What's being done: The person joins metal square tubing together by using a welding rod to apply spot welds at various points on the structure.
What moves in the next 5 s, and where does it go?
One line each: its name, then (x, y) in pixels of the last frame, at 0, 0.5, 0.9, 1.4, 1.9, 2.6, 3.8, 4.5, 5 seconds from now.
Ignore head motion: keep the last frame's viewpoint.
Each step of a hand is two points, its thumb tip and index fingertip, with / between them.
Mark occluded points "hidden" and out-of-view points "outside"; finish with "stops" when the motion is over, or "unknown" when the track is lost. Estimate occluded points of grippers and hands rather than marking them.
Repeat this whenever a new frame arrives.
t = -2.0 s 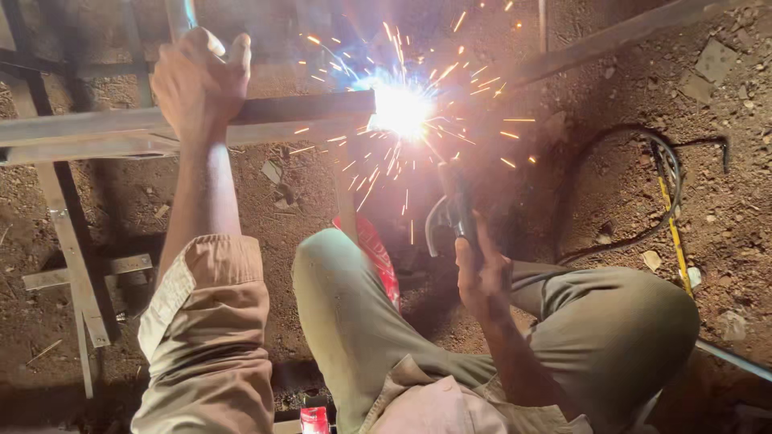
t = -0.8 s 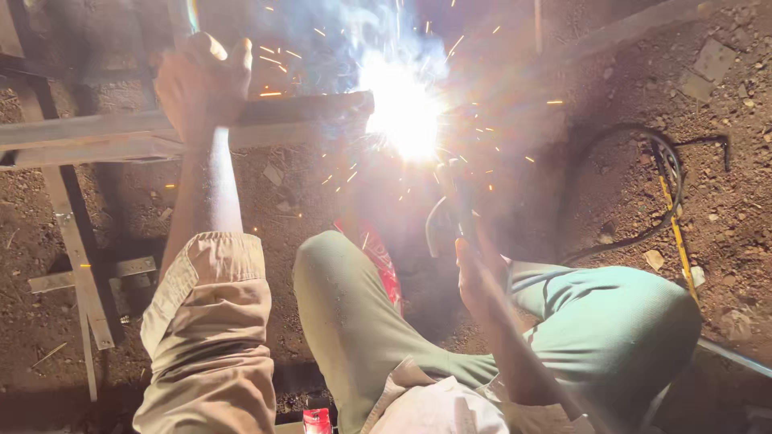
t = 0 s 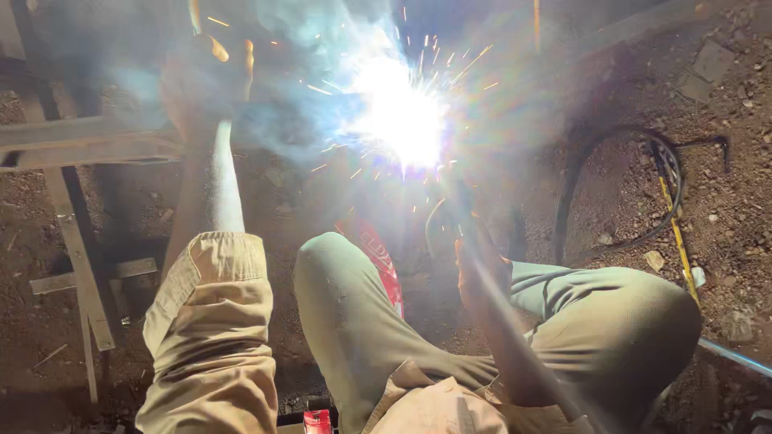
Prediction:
welding electrode holder with rod: (460, 210) (459, 210) (465, 211) (461, 212) (466, 215) (438, 242) (430, 224) (425, 222) (423, 226)
left hand: (246, 47)/(218, 59) (247, 45)/(218, 57) (245, 43)/(225, 74) (248, 44)/(218, 59) (248, 42)/(222, 61) (245, 41)/(226, 62) (241, 32)/(219, 64) (242, 85)/(227, 87) (247, 41)/(224, 67)
right hand: (464, 240)/(473, 215) (460, 239)/(472, 211) (466, 241)/(473, 214) (461, 241)/(469, 213) (462, 244)/(473, 216) (454, 250)/(470, 245) (450, 238)/(455, 225) (443, 238)/(449, 220) (442, 238)/(452, 224)

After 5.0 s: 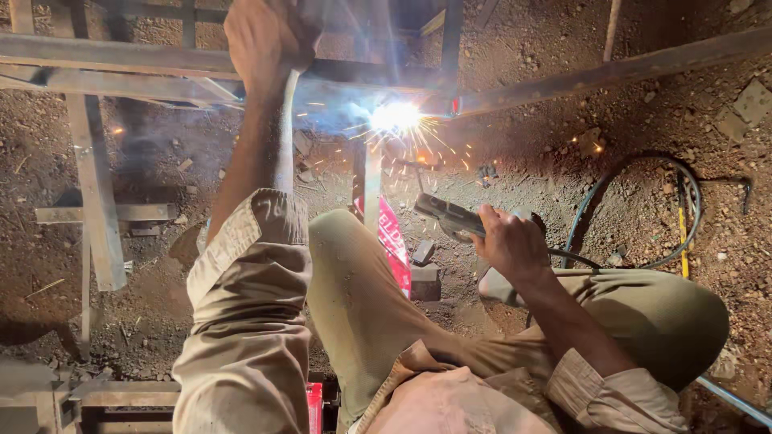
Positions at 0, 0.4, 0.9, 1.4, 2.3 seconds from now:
welding electrode holder with rod: (455, 217) (455, 216) (454, 215) (458, 214) (445, 243)
left hand: outside/(287, 17) outside/(286, 18) outside/(282, 12) (296, 32)/(269, 5) outside/(294, 10)
right hand: (472, 233)/(485, 219) (472, 235)/(485, 218) (472, 236)/(485, 217) (473, 235)/(485, 214) (460, 255)/(473, 235)

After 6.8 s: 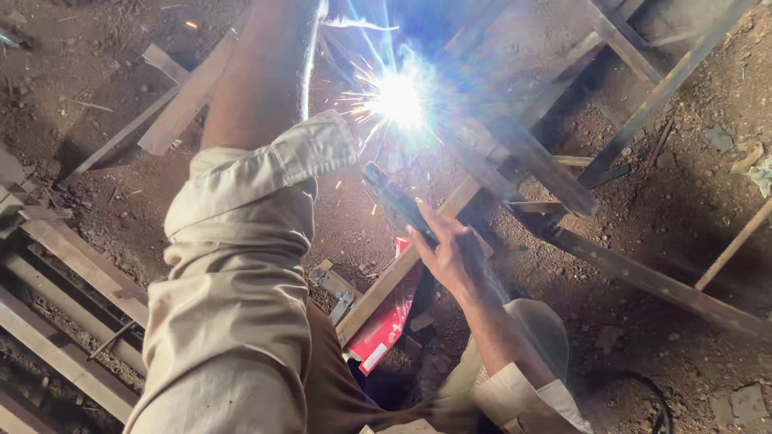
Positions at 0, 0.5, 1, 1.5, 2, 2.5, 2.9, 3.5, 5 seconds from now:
welding electrode holder with rod: (397, 203) (402, 205) (397, 217) (449, 308) outside outside outside (537, 358) (536, 339)
right hand: (413, 230)/(421, 200) (416, 232)/(424, 199) (416, 246)/(427, 220) (457, 334)/(474, 311) outside (554, 422)/(567, 428) outside (542, 374)/(555, 350) (540, 358)/(548, 333)

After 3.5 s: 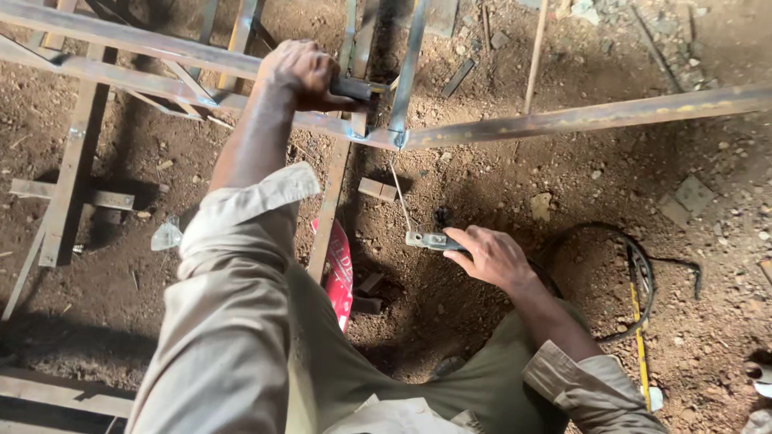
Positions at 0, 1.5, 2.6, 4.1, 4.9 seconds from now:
welding electrode holder with rod: (439, 242) (435, 229) stops
left hand: (358, 107)/(324, 77) (361, 112)/(337, 85) (361, 115)/(334, 80) (353, 112)/(333, 71) (358, 112)/(329, 82)

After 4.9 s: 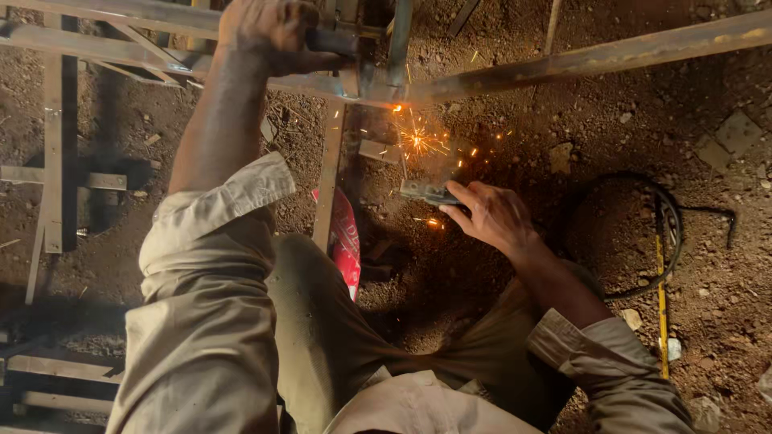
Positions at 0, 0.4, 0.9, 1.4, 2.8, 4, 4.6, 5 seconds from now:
welding electrode holder with rod: (434, 193) (436, 191) (434, 194) (432, 197) (432, 193) (437, 189) (496, 148) (574, 110)
left hand: (343, 66)/(306, 31) (339, 68)/(308, 23) (332, 61)/(303, 18) (347, 69)/(313, 34) (348, 66)/(308, 33) (341, 60)/(308, 27) (344, 67)/(314, 30) (357, 74)/(310, 49)
right hand: (446, 209)/(452, 183) (448, 205)/(454, 181) (444, 204)/(447, 181) (444, 212)/(445, 185) (445, 210)/(447, 182) (448, 207)/(450, 178) (485, 173)/(507, 152) (600, 125)/(566, 123)

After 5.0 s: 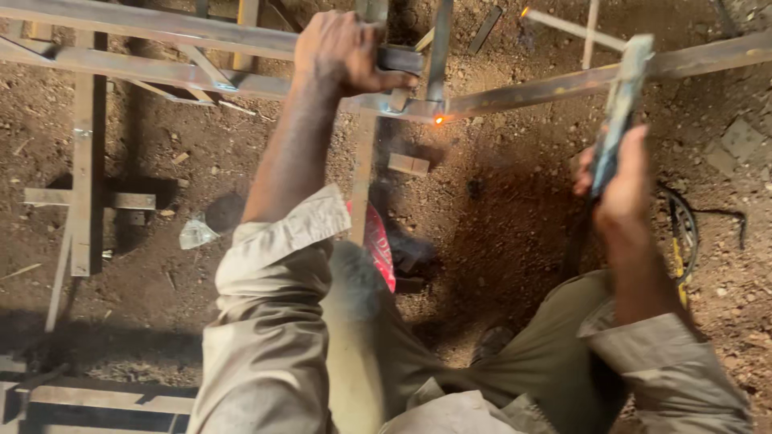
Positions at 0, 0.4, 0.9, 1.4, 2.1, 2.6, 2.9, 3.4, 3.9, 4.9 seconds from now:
welding electrode holder with rod: (620, 118) (687, 67) (543, 88) stops
left hand: (407, 88)/(358, 65) (413, 84)/(365, 53) (401, 99)/(362, 54) (388, 103)/(353, 55) (387, 104)/(350, 64) (394, 95)/(355, 60) (395, 82)/(353, 77) (404, 96)/(368, 51) (393, 94)/(361, 60) (395, 91)/(366, 45)
right hand: (648, 132)/(609, 131) (675, 82)/(661, 98) (539, 122)/(556, 76) (533, 119)/(541, 73) (533, 114)/(535, 72) (532, 115)/(533, 80) (535, 110)/(536, 76) (534, 113)/(537, 73) (534, 116)/(536, 74) (533, 119)/(543, 70)

